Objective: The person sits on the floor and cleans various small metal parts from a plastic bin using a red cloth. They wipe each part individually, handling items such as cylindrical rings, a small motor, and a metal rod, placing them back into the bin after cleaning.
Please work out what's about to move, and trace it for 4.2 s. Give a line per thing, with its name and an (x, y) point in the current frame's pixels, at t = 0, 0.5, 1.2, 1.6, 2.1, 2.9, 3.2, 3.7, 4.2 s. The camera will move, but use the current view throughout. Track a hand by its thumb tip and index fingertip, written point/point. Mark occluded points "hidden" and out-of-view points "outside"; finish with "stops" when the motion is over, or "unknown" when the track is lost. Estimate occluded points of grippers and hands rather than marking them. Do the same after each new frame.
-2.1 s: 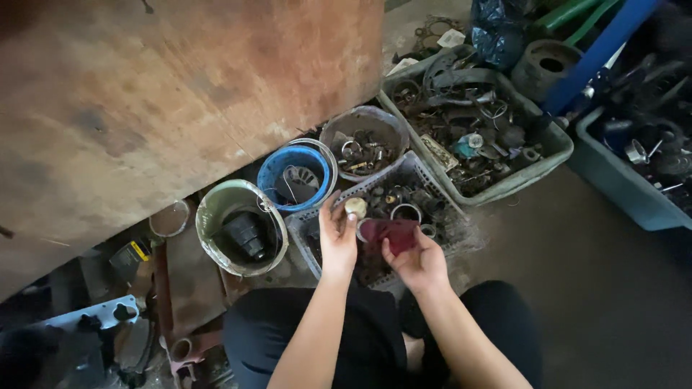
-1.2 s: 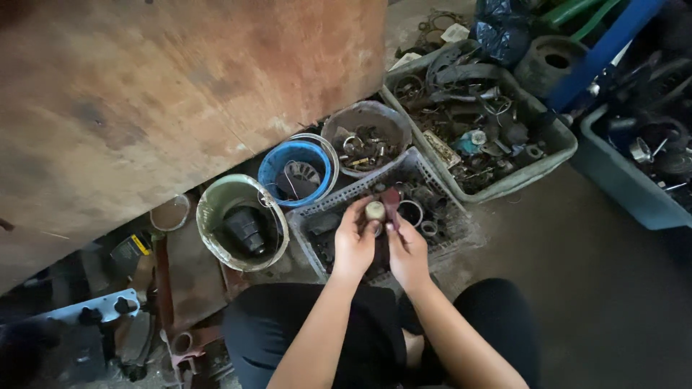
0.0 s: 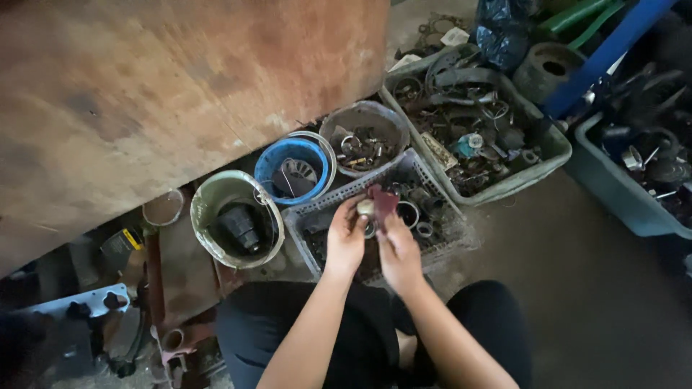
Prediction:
red cloth: (384, 204) (390, 219) (375, 220) (379, 226) (380, 224) (381, 224) (445, 217) stops
cream cylindrical part: (365, 207) (375, 213) (360, 225) (373, 229) (370, 224) (371, 226) (355, 216) hidden hidden
left hand: (366, 218)/(365, 198) (374, 218)/(372, 205) (370, 232)/(356, 216) (374, 238)/(369, 202) (372, 233)/(365, 204) (375, 235)/(368, 209) (356, 220)/(345, 201) (367, 231)/(357, 239) (392, 226)/(395, 216)
right hand: (378, 235)/(380, 219) (387, 250)/(386, 233) (388, 239)/(384, 231) (385, 244)/(382, 232) (386, 245)/(383, 232) (392, 237)/(389, 233) (465, 219)/(454, 210) (471, 219)/(459, 208) (469, 221)/(459, 214)

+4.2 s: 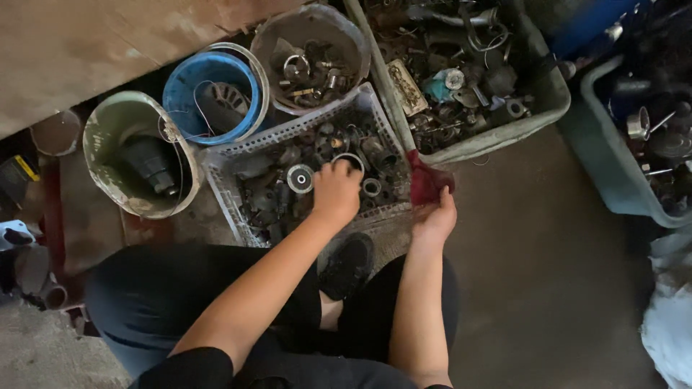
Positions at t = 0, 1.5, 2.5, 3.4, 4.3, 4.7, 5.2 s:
red cloth: (427, 182) (356, 165) (364, 171) (370, 180) (376, 181) stops
left hand: (354, 187)/(360, 176) (359, 196)/(359, 182) (357, 193)/(350, 167) (360, 182)/(353, 164) (365, 191)/(362, 171) stops
right hand: (448, 188)/(440, 176) (367, 198)/(360, 184) (377, 196)/(373, 183) (373, 197)/(372, 182) (379, 200)/(377, 187) stops

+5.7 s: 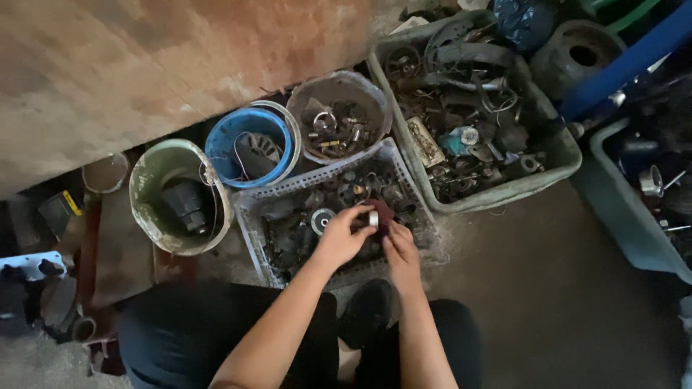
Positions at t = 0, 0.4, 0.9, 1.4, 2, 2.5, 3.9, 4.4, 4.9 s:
red cloth: (383, 216) (393, 224) (394, 220) (389, 220) (393, 223) (396, 224) (397, 210) (394, 230) (399, 229)
small silver ring: (373, 218) (335, 208) (335, 221) (335, 221) (335, 221) (335, 221) hidden hidden hidden
small ribbed metal motor: (358, 189) (358, 189) (358, 189) (360, 186) (362, 183) (359, 182) (380, 223) (381, 204) (397, 203)
left hand: (374, 231)/(371, 207) (339, 213)/(324, 185) (316, 200)/(314, 194) (353, 190)/(348, 184) (362, 197)/(353, 176) (357, 197)/(347, 171) (356, 222)/(369, 213) (364, 214)/(359, 198) (389, 227)/(382, 200)
right hand: (385, 239)/(386, 228) (409, 228)/(401, 221) (413, 225)/(405, 220) (413, 224)/(404, 222) (418, 227)/(408, 224) (420, 227)/(411, 226) (404, 233)/(396, 222) (400, 229)/(389, 226) (405, 229)/(392, 220)

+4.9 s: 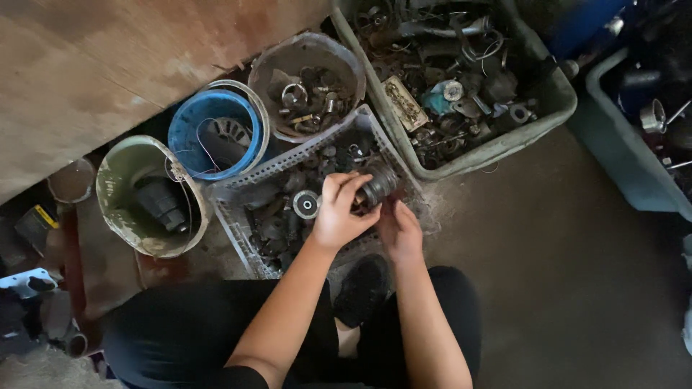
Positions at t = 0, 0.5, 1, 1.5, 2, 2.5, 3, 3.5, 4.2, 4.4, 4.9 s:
red cloth: (391, 202) (384, 179) (379, 174) (383, 173) (406, 206) (385, 192) (389, 190) (401, 194) (396, 196) (395, 193) (383, 191)
small ribbed metal motor: (373, 186) (361, 197) (349, 190) (359, 187) (378, 198) (369, 217) (364, 208) (344, 173) (336, 166) (349, 159) (347, 151)
left hand: (378, 204)/(366, 178) (374, 209)/(363, 179) (352, 179)/(344, 173) (344, 173)/(359, 172) (366, 200)/(366, 181) (369, 230)/(367, 202) (371, 219)/(360, 195) (338, 176)/(326, 164) (343, 176)/(324, 157) (345, 175)/(328, 157) (293, 217)/(282, 197)
right hand: (398, 202)/(383, 193) (389, 207)/(383, 187) (388, 208)/(374, 198) (391, 203)/(401, 179) (403, 215)/(392, 193) (392, 218)/(379, 206) (392, 219)/(379, 202) (403, 211)/(397, 199) (413, 199)/(409, 182) (414, 194)/(408, 180) (400, 189)/(394, 174)

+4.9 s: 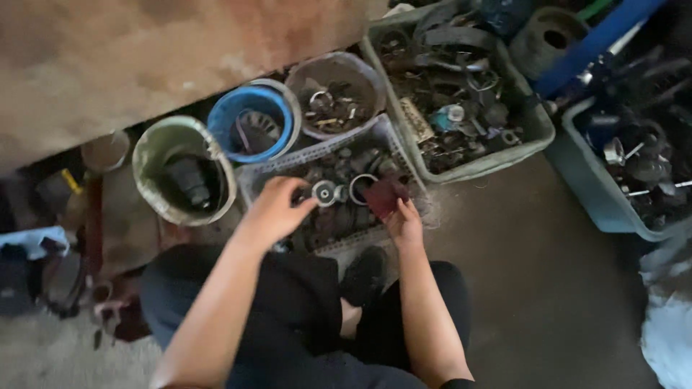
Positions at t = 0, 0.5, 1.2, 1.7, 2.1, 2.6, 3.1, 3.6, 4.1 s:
red cloth: (385, 197) (378, 217) (382, 211) (386, 212) (378, 216) (378, 216) (385, 214) (349, 195) (333, 208)
rusty round metal bushing: hidden hidden hidden hidden hidden (317, 213) (320, 196) stops
left hand: (313, 202)/(303, 186) (306, 208)/(297, 198) (297, 205)/(295, 204) (304, 207)/(300, 193) (327, 218)/(313, 214) (326, 206)/(316, 211) (304, 197)/(320, 197) (313, 199)/(324, 194) (309, 199)/(317, 190)
right hand: (400, 196)/(395, 184) (391, 217)/(385, 204) (391, 214)/(391, 199) (395, 214)/(395, 198) (386, 217)/(385, 200) (387, 218)/(387, 202) (394, 216)/(393, 201) (355, 206)/(353, 193) (347, 224)/(332, 197)

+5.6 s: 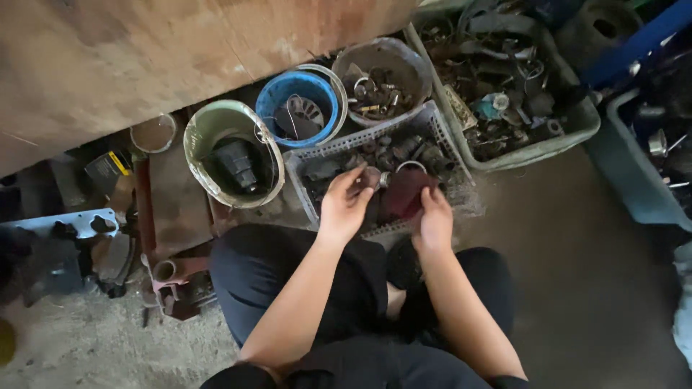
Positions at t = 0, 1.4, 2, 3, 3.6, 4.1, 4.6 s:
red cloth: (405, 192) (407, 179) (398, 185) (384, 173) (388, 171) (419, 194) (431, 189)
rusty round metal bushing: (369, 178) (376, 182) (374, 185) (366, 178) (375, 177) (346, 161) (354, 176)
left hand: (369, 188)/(361, 167) (364, 181)/(375, 174) (359, 181)/(373, 175) (380, 191)/(374, 166) (385, 196)/(382, 171) (323, 160)/(344, 148) (329, 177)/(339, 177)
right hand: (426, 187)/(420, 175) (406, 196)/(406, 195) (412, 205)/(409, 191) (391, 196)/(391, 175) (400, 180)/(393, 181) (434, 197)/(424, 182) (443, 193)/(436, 180)

